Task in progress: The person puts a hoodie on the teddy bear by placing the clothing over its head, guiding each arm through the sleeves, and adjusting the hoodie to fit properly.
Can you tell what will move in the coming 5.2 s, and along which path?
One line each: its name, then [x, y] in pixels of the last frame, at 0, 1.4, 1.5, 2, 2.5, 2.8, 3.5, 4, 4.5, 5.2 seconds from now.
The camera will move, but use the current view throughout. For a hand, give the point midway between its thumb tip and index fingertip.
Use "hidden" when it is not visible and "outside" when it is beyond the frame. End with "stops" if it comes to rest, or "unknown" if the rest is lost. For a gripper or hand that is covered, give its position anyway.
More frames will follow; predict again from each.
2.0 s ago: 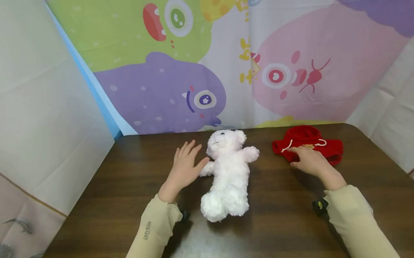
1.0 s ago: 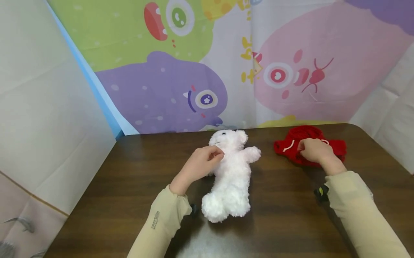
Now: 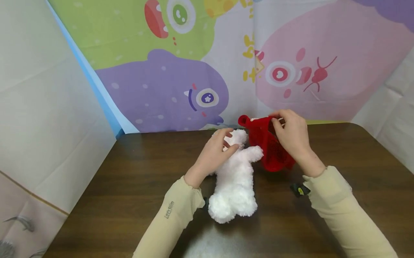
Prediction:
white teddy bear: [235, 173] [232, 176] [232, 176] [232, 176] [232, 176] [232, 176] [232, 176] [232, 176] [235, 172] [240, 188]
small red hoodie: [267, 142] [240, 142] [238, 142] [238, 141] [232, 142] [229, 137] [219, 131] [208, 120] [219, 131] [232, 143]
left hand: [233, 138] [213, 136] [210, 135] [219, 135] [209, 133] [203, 129] [189, 129] [182, 126] [199, 142] [216, 151]
right hand: [267, 118] [251, 143] [251, 143] [242, 142] [233, 143] [240, 135] [235, 123] [225, 118] [232, 134] [243, 157]

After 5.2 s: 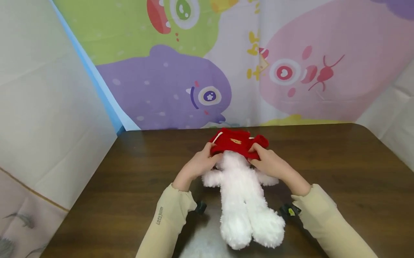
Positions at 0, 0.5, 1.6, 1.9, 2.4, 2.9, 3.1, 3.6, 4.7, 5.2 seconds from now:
white teddy bear: [241, 188] [242, 200] [233, 202] [233, 202] [234, 200] [237, 195] [236, 195] [238, 195] [247, 195] [247, 191]
small red hoodie: [234, 143] [236, 149] [227, 140] [228, 141] [229, 142] [230, 142] [231, 142] [229, 140] [230, 134] [235, 132]
left hand: [217, 150] [217, 155] [207, 150] [211, 151] [218, 155] [218, 152] [217, 153] [216, 148] [213, 148] [218, 153]
right hand: [246, 156] [247, 162] [237, 144] [237, 147] [239, 147] [240, 146] [238, 149] [232, 153] [236, 145] [241, 142]

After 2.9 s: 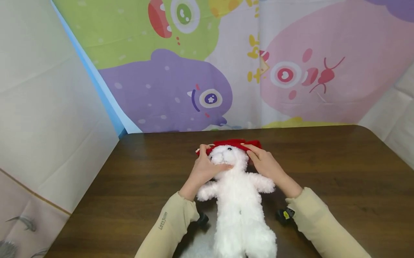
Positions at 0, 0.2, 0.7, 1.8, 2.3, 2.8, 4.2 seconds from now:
white teddy bear: [238, 198] [237, 197] [239, 198] [248, 198] [249, 194] [250, 193] [243, 203]
small red hoodie: [232, 144] [232, 144] [230, 142] [231, 136] [236, 135] [240, 138] [229, 151]
left hand: [219, 154] [219, 155] [217, 150] [215, 151] [219, 155] [228, 162] [223, 157]
right hand: [241, 148] [239, 151] [233, 155] [237, 147] [242, 144] [244, 144] [227, 159]

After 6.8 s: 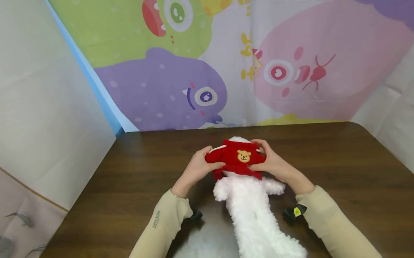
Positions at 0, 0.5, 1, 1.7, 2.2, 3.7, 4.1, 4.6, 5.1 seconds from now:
white teddy bear: [249, 201] [251, 203] [255, 209] [250, 204] [242, 201] [230, 201] [229, 197] [228, 192] [227, 191]
small red hoodie: [237, 158] [235, 161] [234, 168] [237, 162] [236, 160] [232, 159] [231, 154] [230, 151] [230, 151]
left hand: [218, 158] [215, 151] [214, 162] [217, 157] [213, 156] [219, 154] [218, 149] [218, 147] [216, 146]
right hand: [245, 153] [244, 154] [242, 161] [248, 159] [245, 156] [243, 156] [244, 155] [245, 157] [241, 159]

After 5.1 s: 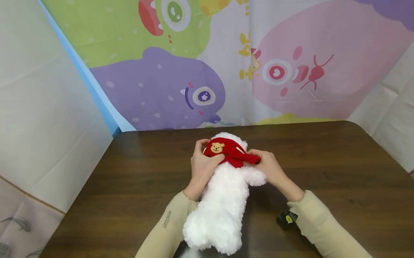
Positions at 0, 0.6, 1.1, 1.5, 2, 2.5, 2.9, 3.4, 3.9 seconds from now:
white teddy bear: [225, 191] [229, 194] [236, 197] [237, 198] [238, 198] [241, 200] stops
small red hoodie: [228, 151] [229, 156] [231, 159] [232, 160] [234, 164] [237, 168] stops
left hand: [214, 146] [218, 153] [218, 156] [219, 158] [222, 160] [223, 161] [220, 164] stops
right hand: [239, 159] [237, 165] [240, 162] [236, 157] [242, 161] [246, 168] stops

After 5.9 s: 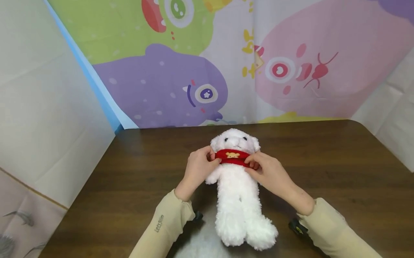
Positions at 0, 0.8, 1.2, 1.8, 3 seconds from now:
white teddy bear: [237, 186] [235, 185] [235, 185] [238, 185] [240, 175]
small red hoodie: [233, 157] [232, 157] [232, 157] [238, 158] [239, 146]
right hand: [242, 165] [242, 165] [244, 163] [250, 166] [252, 152]

